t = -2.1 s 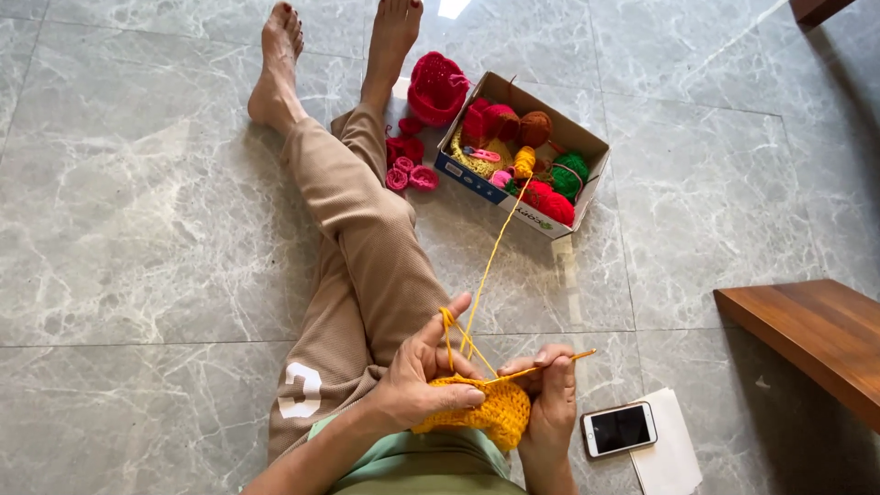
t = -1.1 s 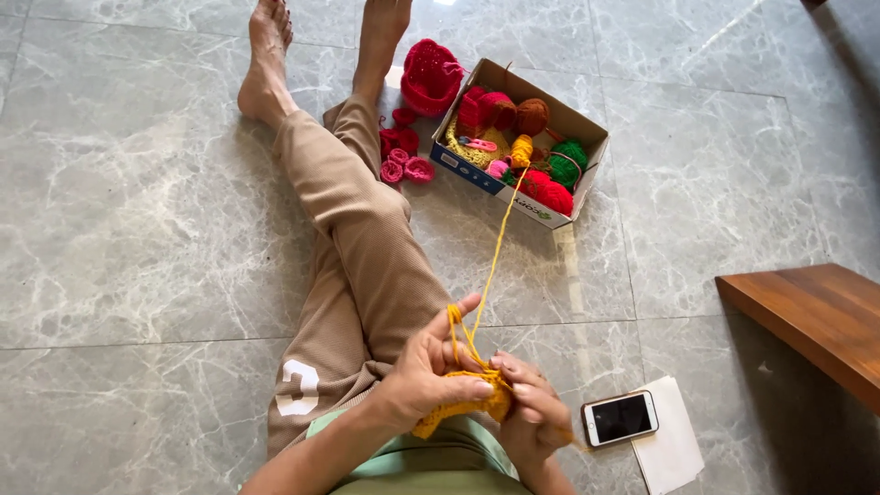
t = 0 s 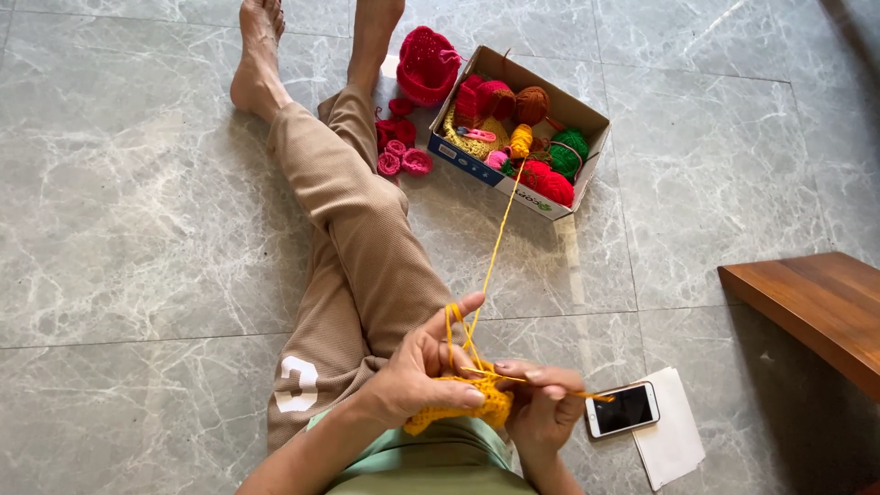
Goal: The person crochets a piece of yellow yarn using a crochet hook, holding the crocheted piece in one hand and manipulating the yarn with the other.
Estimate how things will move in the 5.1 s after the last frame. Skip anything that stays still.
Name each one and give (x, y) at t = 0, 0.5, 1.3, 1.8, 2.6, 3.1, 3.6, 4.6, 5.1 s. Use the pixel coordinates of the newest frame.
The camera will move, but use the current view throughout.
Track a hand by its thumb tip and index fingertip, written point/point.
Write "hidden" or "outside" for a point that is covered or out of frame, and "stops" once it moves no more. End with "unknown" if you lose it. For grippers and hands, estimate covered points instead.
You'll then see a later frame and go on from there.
yellow crocheted piece: (470, 404) (477, 393) (463, 407) (463, 415) (480, 386) (480, 400) (475, 371) (483, 384) (484, 384)
orange crochet hook: (539, 385) (532, 377) (555, 387) (551, 377) (524, 383) (543, 371) (509, 404) (536, 377) (525, 379)
left hand: (470, 403)/(479, 299) (482, 395)/(481, 302) (458, 402)/(484, 307) (452, 406)/(493, 324) (482, 393)/(479, 305) (461, 393)/(480, 323) (477, 382)/(476, 309) (494, 398)/(496, 311) (490, 384)/(482, 299)
right hand: (556, 394)/(538, 380) (546, 389)/(528, 374) (573, 397)/(552, 381) (576, 380)/(551, 374) (518, 387)/(519, 381) (568, 373)/(545, 368) (497, 405)/(505, 395) (545, 382)/(531, 373) (521, 379)/(515, 372)

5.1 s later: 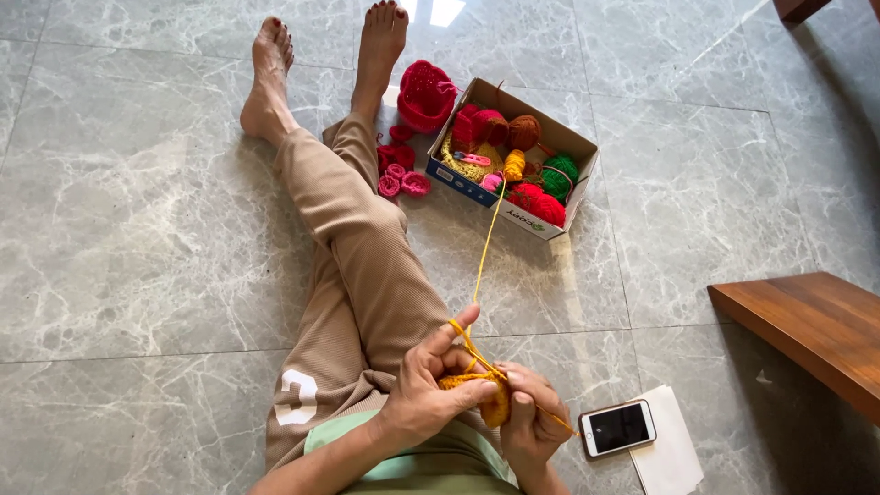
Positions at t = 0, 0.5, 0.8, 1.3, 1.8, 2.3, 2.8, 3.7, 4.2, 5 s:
yellow crocheted piece: (480, 395) (479, 407) (472, 385) (465, 413) (471, 399) (464, 416) (459, 427) (465, 421) (472, 410) (473, 410)
orange crochet hook: (520, 389) (523, 395) (515, 399) (549, 399) (507, 392) (552, 397) (555, 398) (546, 384) (527, 379) (537, 380)
left hand: (485, 394)/(476, 310) (487, 392)/(452, 300) (489, 397)/(444, 302) (460, 407)/(471, 316) (482, 397)/(458, 308) (460, 411)/(472, 309) (461, 420)/(484, 327) (471, 419)/(482, 321) (480, 399)/(466, 304) (463, 394)/(466, 314)
right hand: (516, 390)/(510, 382) (529, 405)/(524, 395) (504, 394)/(513, 389) (569, 406)/(554, 397) (501, 397)/(498, 389) (571, 402)/(552, 391) (575, 402)/(554, 394) (572, 387)/(549, 382) (550, 382)/(529, 378) (564, 382)/(542, 376)

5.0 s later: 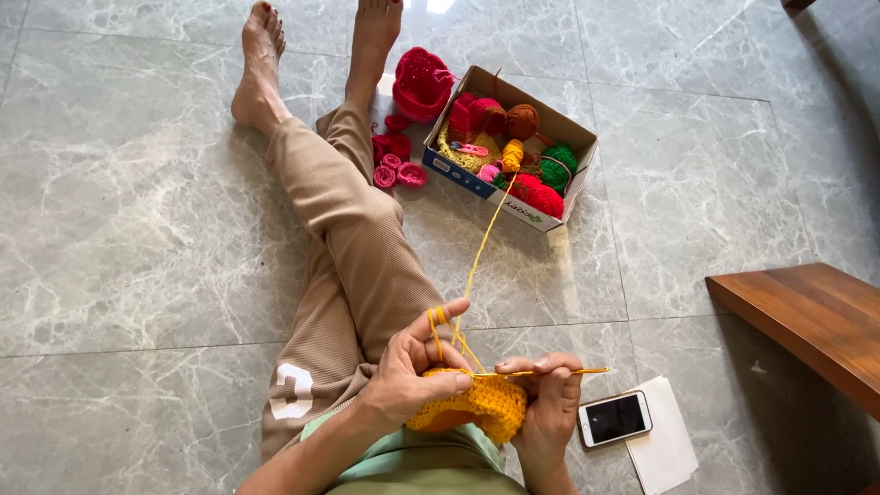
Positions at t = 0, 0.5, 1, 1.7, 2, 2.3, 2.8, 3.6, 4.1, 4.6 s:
yellow crocheted piece: (473, 403) (468, 379) (466, 393) (465, 385) (462, 394) (460, 377) (466, 374) (452, 387) (457, 399) (461, 409)
orange crochet hook: (538, 373) (518, 404) (546, 407) (502, 399) (536, 405) (555, 394) (519, 399) (542, 399) (548, 386) (502, 372)
left hand: (462, 387)/(466, 306) (466, 375)/(456, 301) (460, 377)/(464, 315) (477, 388)/(468, 304) (463, 384)/(469, 315) (459, 385)/(473, 330) (480, 382)/(469, 305) (456, 388)/(473, 338) (460, 397)/(481, 333) (478, 395)/(466, 372)
right hand: (565, 376)/(543, 369) (511, 400)/(514, 391) (565, 421)/(552, 405) (490, 394)/(494, 396) (540, 426)/(536, 405) (575, 404)/(554, 391) (510, 399)/(511, 390) (547, 411)/(540, 397) (564, 391)/(547, 380) (524, 370)/(506, 367)

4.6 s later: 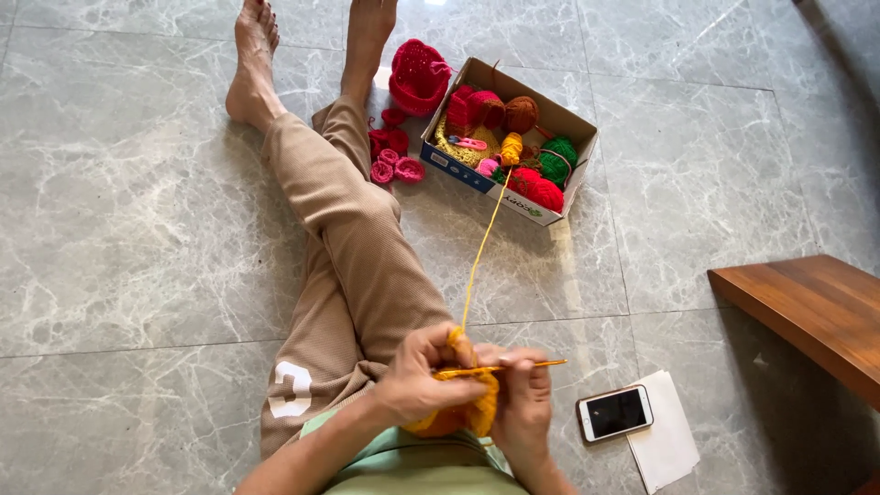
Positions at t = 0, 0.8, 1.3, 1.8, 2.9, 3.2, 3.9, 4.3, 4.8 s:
yellow crocheted piece: (461, 406) (464, 409) (465, 404) (472, 400) (482, 387) (483, 388) (483, 392) (488, 392) (499, 390)
orange crochet hook: (502, 368) (515, 370) (515, 367) (524, 361) (535, 356) (536, 358) (535, 362) (543, 359) (556, 358)
left hand: (478, 392)/(465, 369) (389, 198)/(363, 204) (390, 208)/(358, 205) (431, 294)/(407, 322) (393, 221)/(374, 198) (392, 219)/(377, 220) (387, 218)/(369, 224) (407, 226)/(392, 191) (362, 214)/(365, 194)
right hand: (524, 367)/(506, 364) (530, 366)/(512, 368) (532, 359)/(515, 360) (540, 355)/(522, 357) (551, 351)/(532, 352) (551, 354)/(532, 354) (552, 355)/(534, 355) (556, 356)/(537, 355) (572, 354)/(552, 353)

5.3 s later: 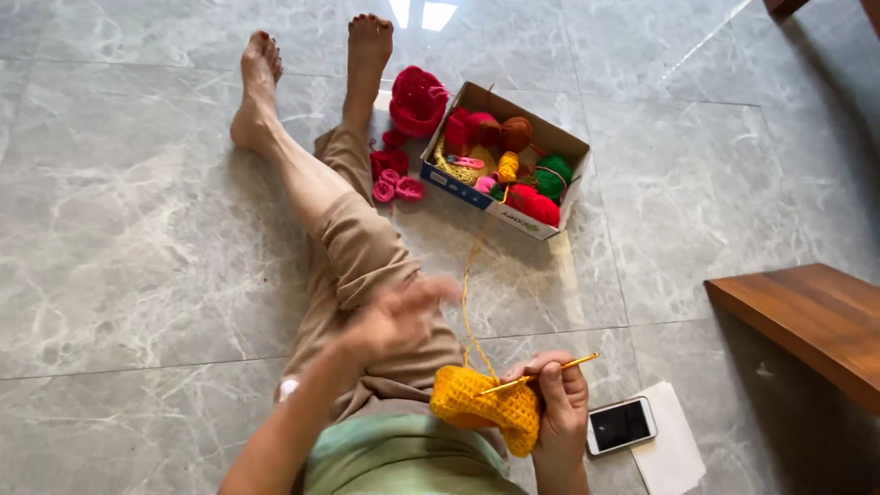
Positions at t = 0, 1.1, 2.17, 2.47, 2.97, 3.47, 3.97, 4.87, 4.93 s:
yellow crocheted piece: (485, 406) (537, 454) (542, 456) (539, 458) (518, 429) (514, 455) (499, 452) (492, 429) (487, 423)
orange crochet hook: (539, 374) (649, 487) (639, 483) (625, 466) (574, 428) (586, 447) (574, 431) (536, 387) (538, 388)
small yellow yarn ball: (507, 166) (520, 174) (476, 167) (467, 165) (455, 169) stops
left hand: (399, 299)/(428, 277) (179, 389)/(174, 380) unknown
right hand: (555, 370)/(536, 370) outside (644, 494)/(617, 483) (619, 478)/(599, 471) (570, 432)/(558, 422) (597, 446)/(576, 444) (579, 429)/(562, 428) (545, 385)/(525, 384) (546, 386)/(526, 383)

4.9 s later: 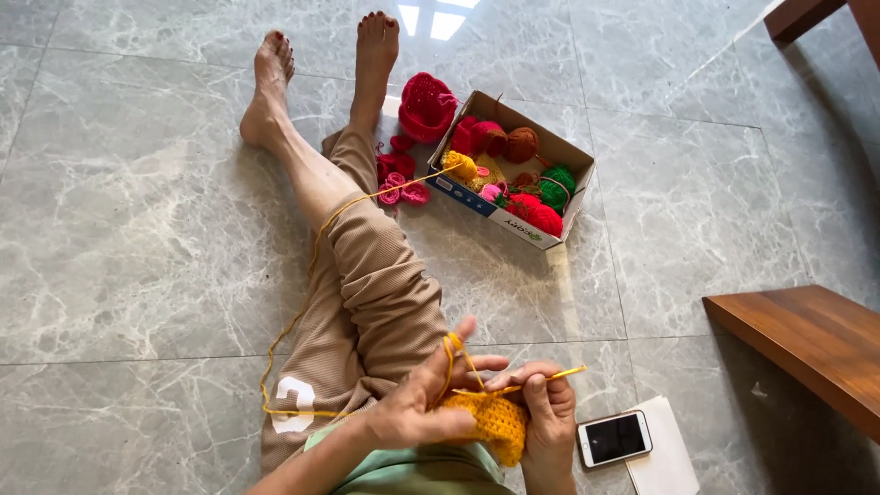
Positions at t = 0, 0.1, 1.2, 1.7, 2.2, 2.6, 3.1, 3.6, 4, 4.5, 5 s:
yellow crocheted piece: (487, 422) (482, 417) (473, 409) (466, 381) (462, 399) (472, 401) (461, 398) (454, 412) (485, 402) (464, 416) (444, 426)
orange crochet hook: (529, 382) (532, 383) (538, 387) (500, 431) (537, 401) (522, 399) (503, 417) (546, 414) (536, 406) (534, 416) (549, 417)
left hand: (467, 425)/(474, 325) (474, 419)/(458, 316) (459, 413)/(472, 351) (471, 404)/(467, 333) (456, 397)/(469, 366) (476, 403)/(459, 312) (478, 403)/(445, 304) (457, 401)/(461, 317) (492, 402)/(475, 318) (469, 406)/(477, 320) (443, 423)/(488, 364)
right hand: (539, 380)/(519, 379) (539, 381)/(520, 378) (555, 386)/(538, 385) (480, 415)/(487, 411) (562, 401)/(545, 395) (525, 403)/(516, 396) (493, 410)/(497, 405) (550, 417)/(541, 406) (529, 406)/(527, 398) (533, 434)/(523, 411) (565, 425)/(545, 414)

